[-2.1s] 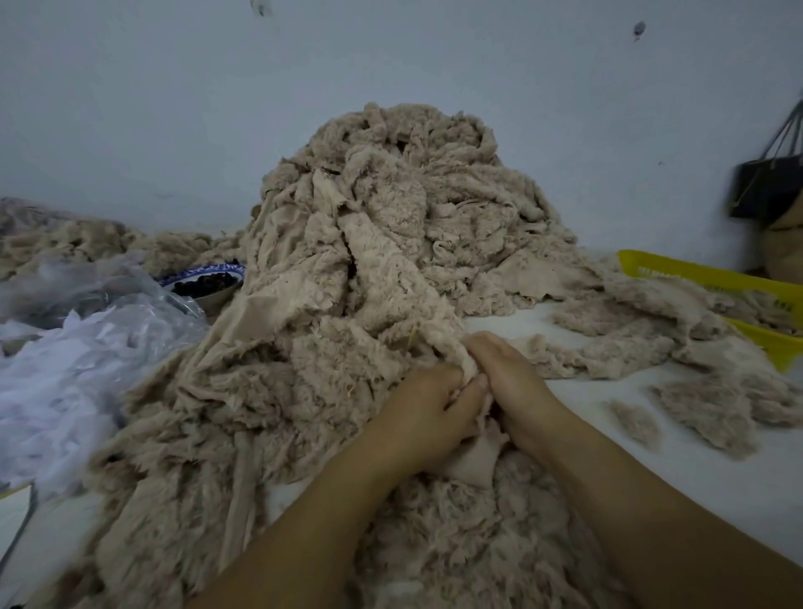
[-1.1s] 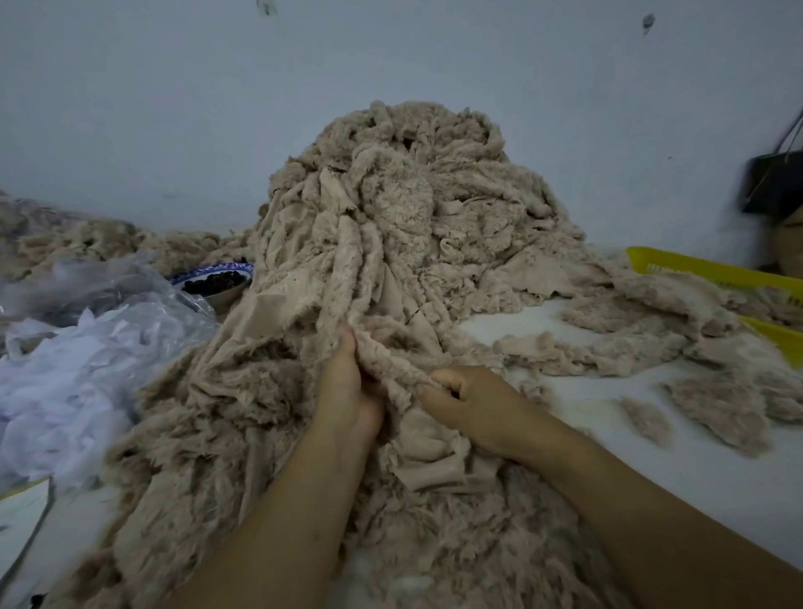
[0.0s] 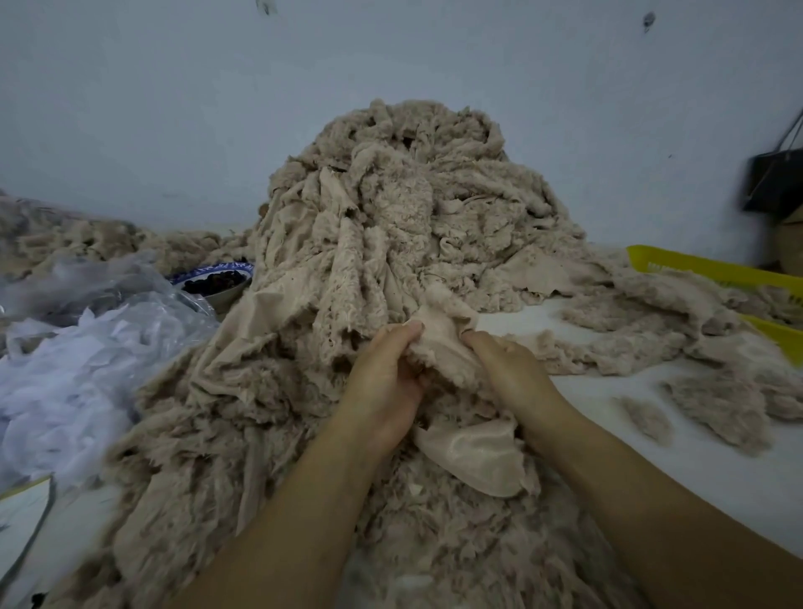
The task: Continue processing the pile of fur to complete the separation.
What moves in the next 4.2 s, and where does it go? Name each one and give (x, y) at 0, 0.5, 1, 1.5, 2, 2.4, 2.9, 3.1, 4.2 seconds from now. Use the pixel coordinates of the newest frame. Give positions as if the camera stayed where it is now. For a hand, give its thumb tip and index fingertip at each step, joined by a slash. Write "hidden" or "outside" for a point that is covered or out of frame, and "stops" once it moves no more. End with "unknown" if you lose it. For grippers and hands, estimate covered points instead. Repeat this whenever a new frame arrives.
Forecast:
beige fur piece: (462, 402) (461, 401) (480, 397) (443, 355) (429, 360) (610, 305) stops
beige fur piece: (355, 295) (355, 295) (355, 295) (355, 295) (355, 295) (363, 311) (443, 334) (450, 344) (465, 345)
left hand: (424, 325)/(432, 324) (420, 325)/(412, 337) (468, 349)/(472, 368) (385, 302)/(408, 309) (365, 293)/(391, 319) (346, 333)/(338, 335) (456, 324)/(480, 363) (437, 321)/(433, 356) (462, 385)/(451, 313)
right hand: (460, 328)/(457, 368) (485, 310)/(456, 335) (518, 296)/(479, 313) (465, 316)/(449, 315) (460, 324)/(450, 334) (460, 333)/(444, 352) (461, 333)/(443, 337) (456, 323)/(446, 331) (451, 330)/(437, 323)

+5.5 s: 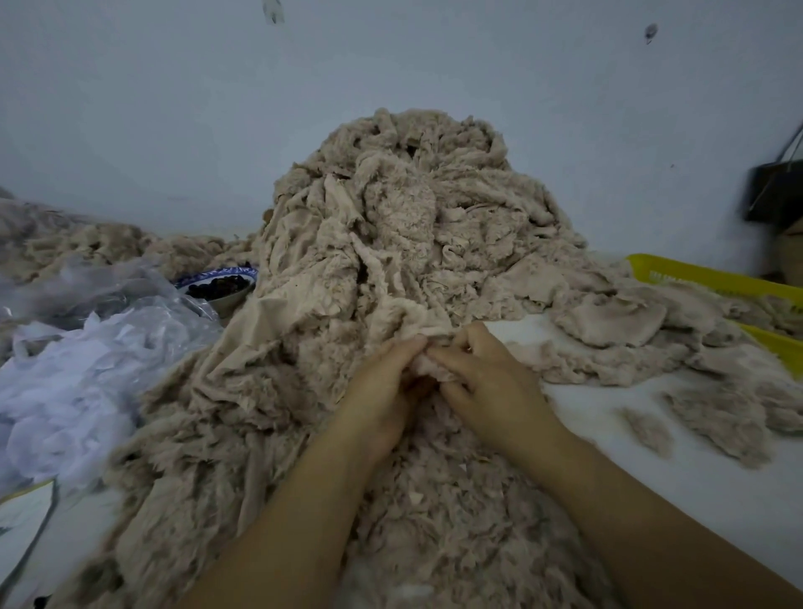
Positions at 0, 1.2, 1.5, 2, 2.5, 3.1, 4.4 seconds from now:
beige fur piece: (424, 342) (445, 320) (396, 331) (388, 344) (377, 351) (433, 363) (413, 357)
left hand: (422, 337)/(442, 340) (466, 335)/(468, 340) (391, 328)/(409, 315) (340, 315)/(369, 304) (345, 304)/(386, 303) (373, 332)/(383, 310) (407, 312)/(415, 338)
right hand: (440, 371)/(418, 357) (438, 352)/(436, 341) (428, 367)/(430, 329) (472, 349)/(484, 347) (415, 378)/(408, 365) (475, 320)/(460, 354) (426, 339)/(429, 369)

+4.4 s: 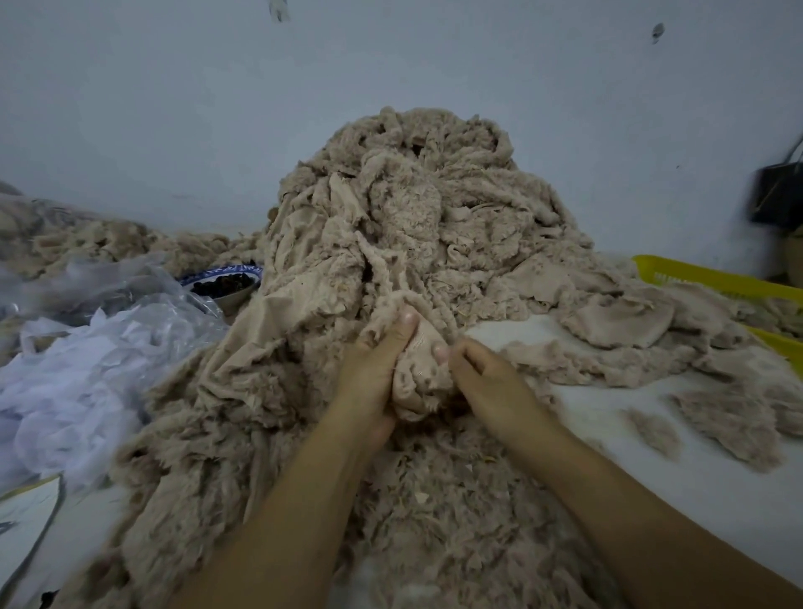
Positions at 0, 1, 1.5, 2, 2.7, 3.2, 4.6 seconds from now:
beige fur piece: (420, 358) (439, 349) (619, 310) stops
beige fur piece: hidden hidden (401, 326) (462, 388) (426, 370) (458, 368) (448, 379)
left hand: (414, 312)/(422, 338) (421, 303)/(442, 308) (406, 346)/(385, 344) (474, 371)/(463, 378) (386, 328)/(419, 324) (437, 384)/(451, 385) (424, 331)/(406, 373)
right hand: (434, 339)/(436, 370) (422, 365)/(436, 363) (496, 331)/(479, 344) (478, 331)/(465, 351) (456, 339)/(473, 381) (472, 328)/(452, 344) (497, 315)/(485, 331)

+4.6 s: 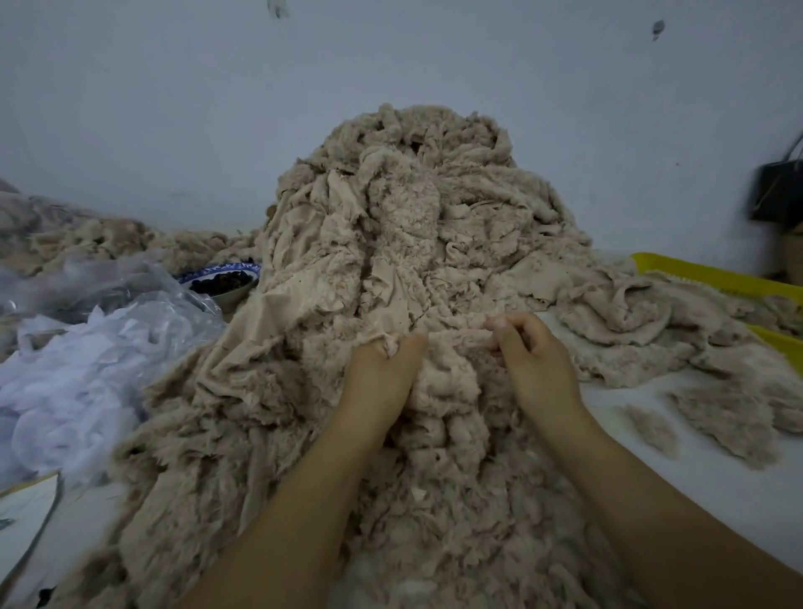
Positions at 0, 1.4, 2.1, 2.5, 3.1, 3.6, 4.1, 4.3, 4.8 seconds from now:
beige fur piece: (445, 377) (457, 365) (434, 373) (395, 338) (461, 360) (444, 353) (459, 385) (451, 380) (423, 373)
left hand: (422, 329)/(404, 370) (448, 336)/(466, 330) (412, 312)/(429, 314) (344, 296)/(370, 284) (456, 347)/(464, 345) (402, 324)/(425, 333) (472, 342)/(470, 352) (436, 339)/(447, 357) (414, 313)/(455, 310)
right hand: (494, 313)/(482, 329) (475, 317)/(465, 343) (498, 316)/(490, 320) (431, 371)/(422, 356) (471, 334)/(461, 334) (486, 313)/(472, 339) (473, 318)/(467, 372) (484, 316)/(472, 376) (566, 311)/(552, 345)

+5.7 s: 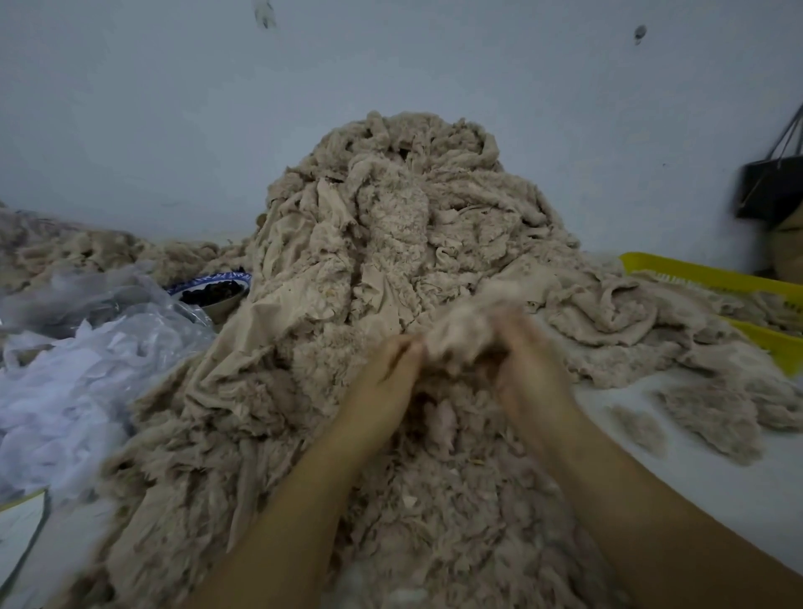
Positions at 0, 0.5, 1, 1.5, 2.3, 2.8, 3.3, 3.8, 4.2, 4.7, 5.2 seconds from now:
beige fur piece: (467, 329) (541, 298) stops
beige fur piece: hidden (433, 373) (411, 368) (436, 368) (453, 357) (410, 339) (451, 357) (446, 350) (423, 342) (416, 351) (419, 353)
left hand: (421, 337)/(441, 339) (444, 386)/(400, 420) (381, 334)/(393, 336) (423, 333)/(436, 381) (449, 356)/(466, 357) (350, 317)/(410, 316) (395, 322)/(448, 348) (445, 347)/(443, 377) (382, 311)/(399, 314) (405, 322)/(409, 328) (417, 316)/(417, 334)
right hand: (496, 298)/(472, 303) (452, 384)/(454, 351) (457, 356)/(448, 359) (437, 370)/(419, 356) (470, 325)/(447, 351) (459, 331)/(439, 340) (488, 308)/(458, 341) (471, 312)/(445, 359) (461, 350)/(462, 360) (442, 345)/(453, 370) (438, 334)/(430, 336)

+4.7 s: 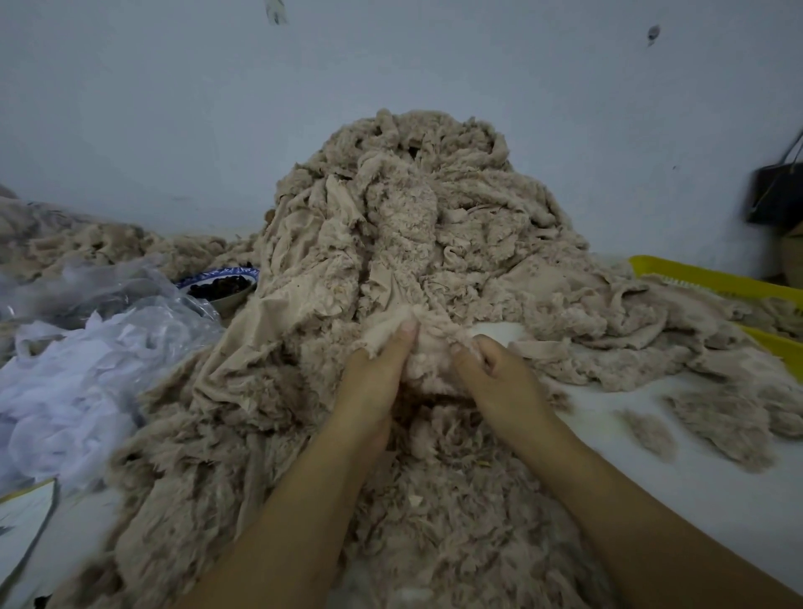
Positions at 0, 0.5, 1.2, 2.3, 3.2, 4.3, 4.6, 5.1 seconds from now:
beige fur piece: (424, 348) (428, 351) (434, 349) (425, 362) (555, 308) stops
beige fur piece: hidden hidden hidden (396, 288) (402, 326) (403, 360) (430, 360) (429, 369)
left hand: (414, 319)/(416, 326) (426, 314)/(425, 332) (386, 314)/(415, 323) (376, 312)/(402, 325) (415, 392)/(389, 412) (412, 376)/(428, 361) (411, 370)/(433, 353) (418, 356)/(437, 329)
right hand: (450, 343)/(461, 368) (447, 332)/(438, 334) (515, 309)/(461, 362) (446, 348)/(459, 355) (448, 380)/(449, 386) (444, 337)/(437, 345) (480, 328)/(466, 341) (496, 316)/(491, 319)

